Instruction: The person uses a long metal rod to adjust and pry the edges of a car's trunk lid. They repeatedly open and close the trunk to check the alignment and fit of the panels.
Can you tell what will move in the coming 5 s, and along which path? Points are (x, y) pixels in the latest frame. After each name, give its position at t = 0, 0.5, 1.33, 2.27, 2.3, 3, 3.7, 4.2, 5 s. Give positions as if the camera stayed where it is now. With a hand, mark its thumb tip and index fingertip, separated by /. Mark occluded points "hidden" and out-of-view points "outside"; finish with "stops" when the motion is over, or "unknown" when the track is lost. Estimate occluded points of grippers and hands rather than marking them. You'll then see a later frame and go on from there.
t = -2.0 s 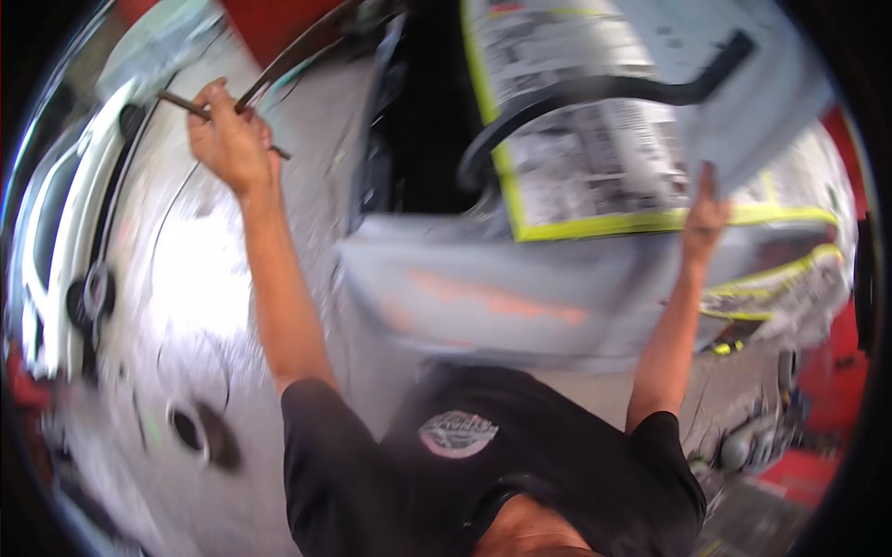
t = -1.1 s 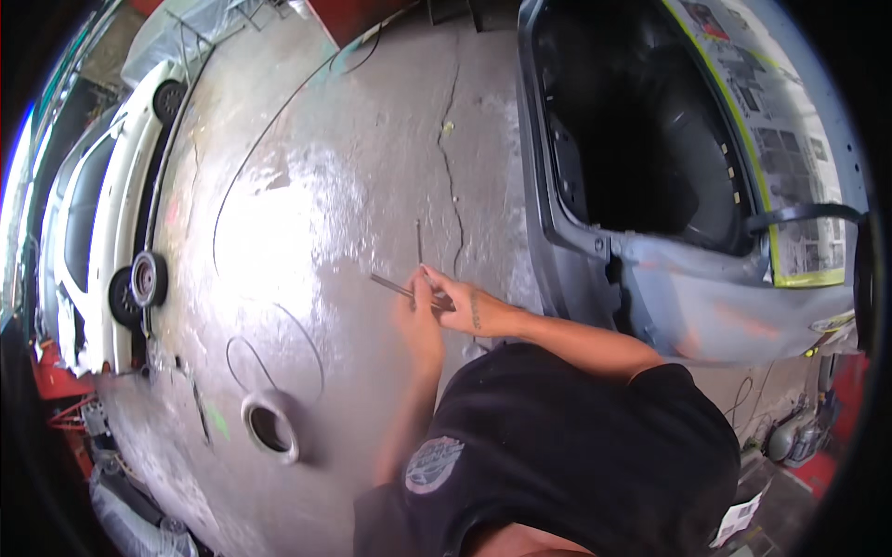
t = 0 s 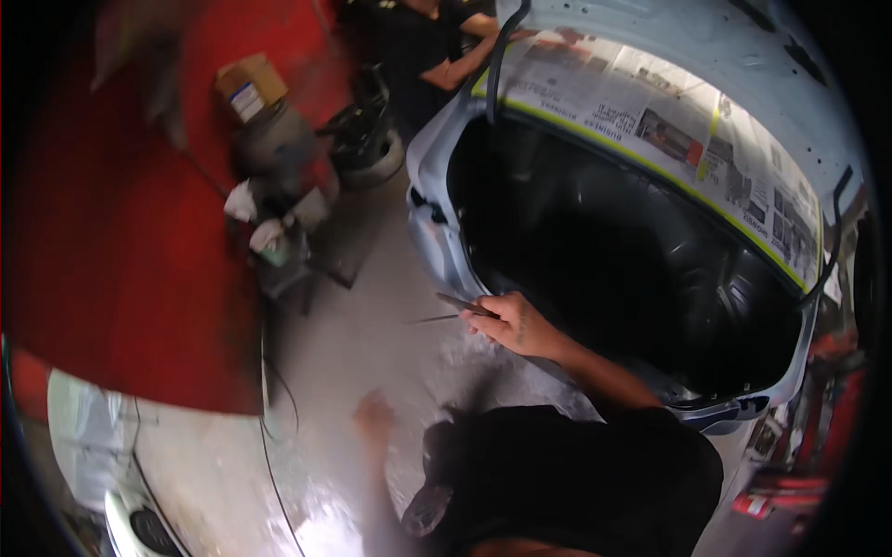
metal T-handle socket wrench: (443, 317) (529, 112) (536, 46) (513, 22) (513, 24) (509, 16) (513, 5) outside outside
gray car trunk lid: (725, 42) (725, 42) (699, 52) (708, 75) (709, 76) (701, 71) (704, 69) (711, 69) (714, 66)
left hand: (382, 400)/(381, 388) (413, 189)/(420, 183) (490, 27)/(491, 26) (515, 28)/(517, 34) (516, 29)/(518, 35) (514, 24)/(522, 32) stops
right hand: (473, 321)/(470, 320) (586, 154)/(581, 145) (519, 81)/(538, 78) (463, 50)/(484, 48) (466, 50)/(487, 48) (483, 36)/(499, 36) (488, 25)/(502, 24) (484, 15)/(498, 12) (486, 6)/(500, 5)

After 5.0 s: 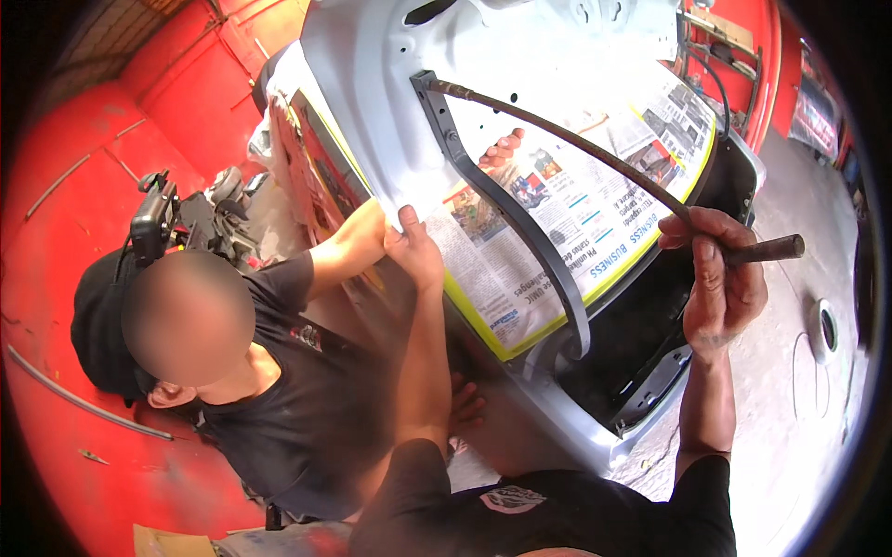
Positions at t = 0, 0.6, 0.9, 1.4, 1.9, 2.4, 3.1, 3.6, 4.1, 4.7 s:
metal T-handle socket wrench: (585, 146) (587, 139) (600, 127) (602, 144) (610, 142) (609, 152) (614, 151) (621, 149) (595, 164) (604, 162)
right hand: (705, 241)/(694, 214) (705, 224)/(741, 139) (761, 212)/(782, 179) (734, 240)/(732, 173) (742, 227)/(758, 176) (740, 246)/(734, 172) (738, 253)/(726, 194) (730, 235)/(732, 204) (707, 289)/(683, 271) (740, 239)/(694, 253)

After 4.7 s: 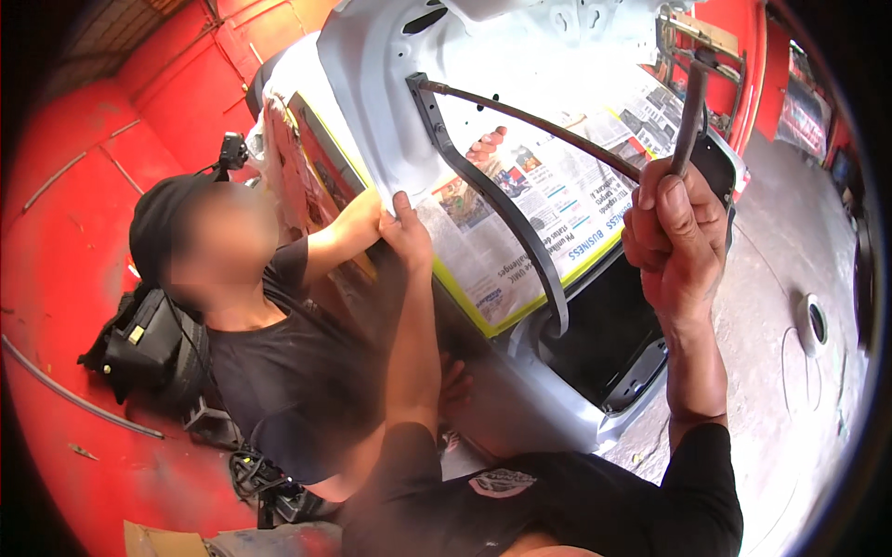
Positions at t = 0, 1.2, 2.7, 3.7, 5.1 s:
metal T-handle socket wrench: (557, 131) (568, 178) (556, 185) (546, 195) (560, 180)
gray car trunk lid: (491, 42) (495, 48) (472, 84) (472, 84) (479, 55)
left hand: (397, 193)/(397, 189) (399, 193)/(407, 206) (562, 193)/(576, 180) (556, 193)/(583, 200) (431, 164)/(455, 185)
right hand: (675, 178)/(641, 199) (649, 227)/(635, 221) (675, 257)/(705, 199) (645, 265)/(618, 243) (655, 245)/(631, 212)

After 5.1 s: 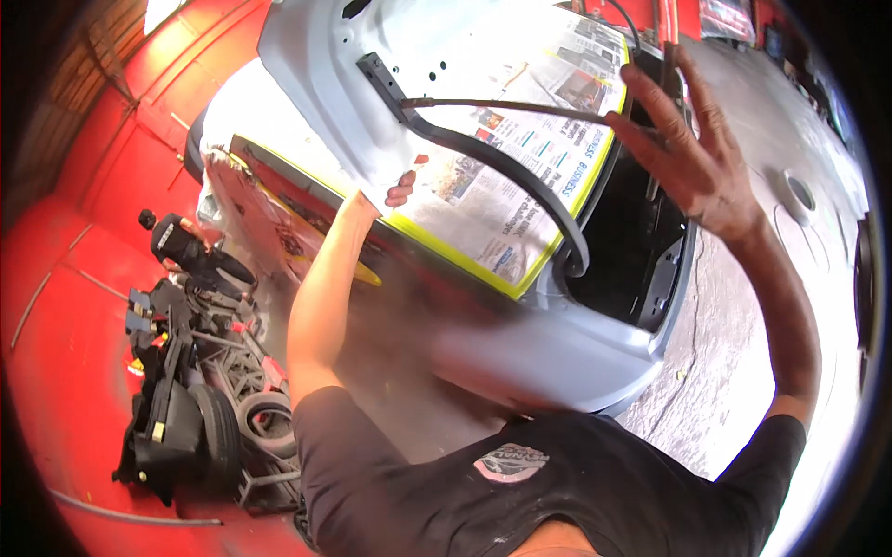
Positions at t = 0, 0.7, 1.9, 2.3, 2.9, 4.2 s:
metal T-handle socket wrench: (544, 109) (541, 121) (536, 127) (528, 126) (562, 123) (610, 160)
gray car trunk lid: (411, 31) (427, 18) (408, 27) (402, 29) stops
right hand: (651, 143)/(623, 116) (662, 163)/(644, 126) (657, 167)/(616, 125) (651, 152)/(614, 130) (674, 150)/(660, 119) (673, 255)/(673, 264)

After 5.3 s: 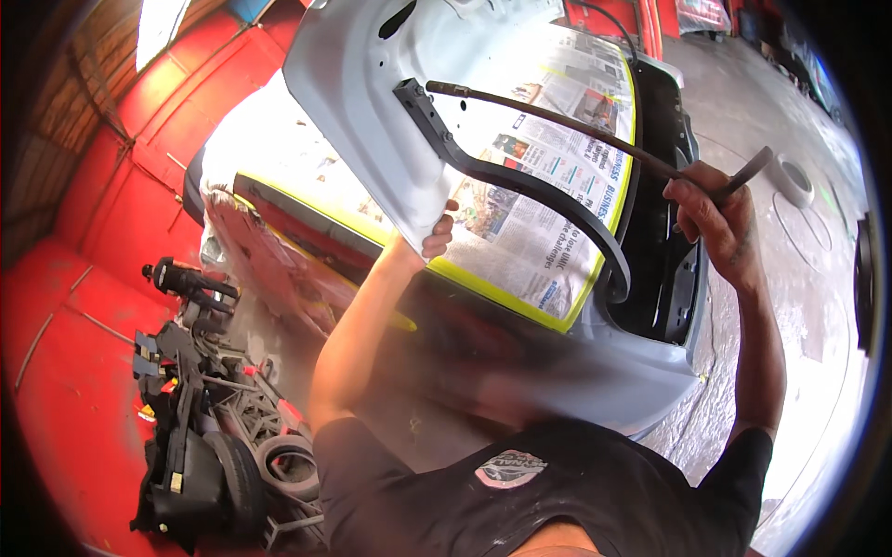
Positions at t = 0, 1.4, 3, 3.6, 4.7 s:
metal T-handle socket wrench: (585, 130) (585, 80) (596, 93) (588, 90) (581, 112)
left hand: (430, 199)/(454, 207) (432, 201)/(454, 206) (432, 202)/(449, 213) (435, 204)/(445, 217) (431, 211)/(441, 224)
right hand: (680, 190)/(672, 201) (718, 91)/(687, 118) (706, 126)/(703, 104) (710, 120)/(716, 111) (705, 141)/(713, 127)

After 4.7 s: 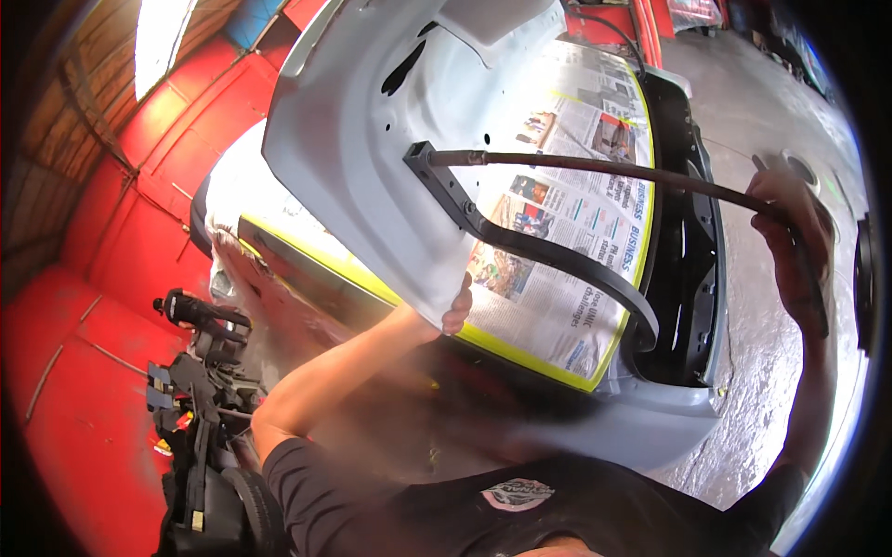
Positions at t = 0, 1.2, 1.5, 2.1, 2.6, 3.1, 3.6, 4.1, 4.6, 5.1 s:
metal T-handle socket wrench: (627, 170) (632, 155) (638, 159) (646, 157) (652, 155) (651, 148) (658, 159) (658, 170) (634, 154) (621, 154)
left hand: (453, 269)/(465, 283) (400, 311)/(409, 264) (408, 301)/(408, 259) (406, 297)/(407, 254) (407, 297)/(411, 254) (410, 298)/(413, 258) (431, 290)/(422, 260) (426, 293)/(421, 259) (404, 301)/(409, 259) (400, 304)/(404, 263)
right hand: (759, 212)/(768, 196) (762, 219)/(767, 209) (762, 217)/(770, 205) (779, 216)/(775, 184) (791, 215)/(786, 201) (798, 206)/(788, 206) (781, 214)/(789, 189) (776, 231)/(769, 182) (756, 197)/(754, 156) (744, 189)/(757, 176)

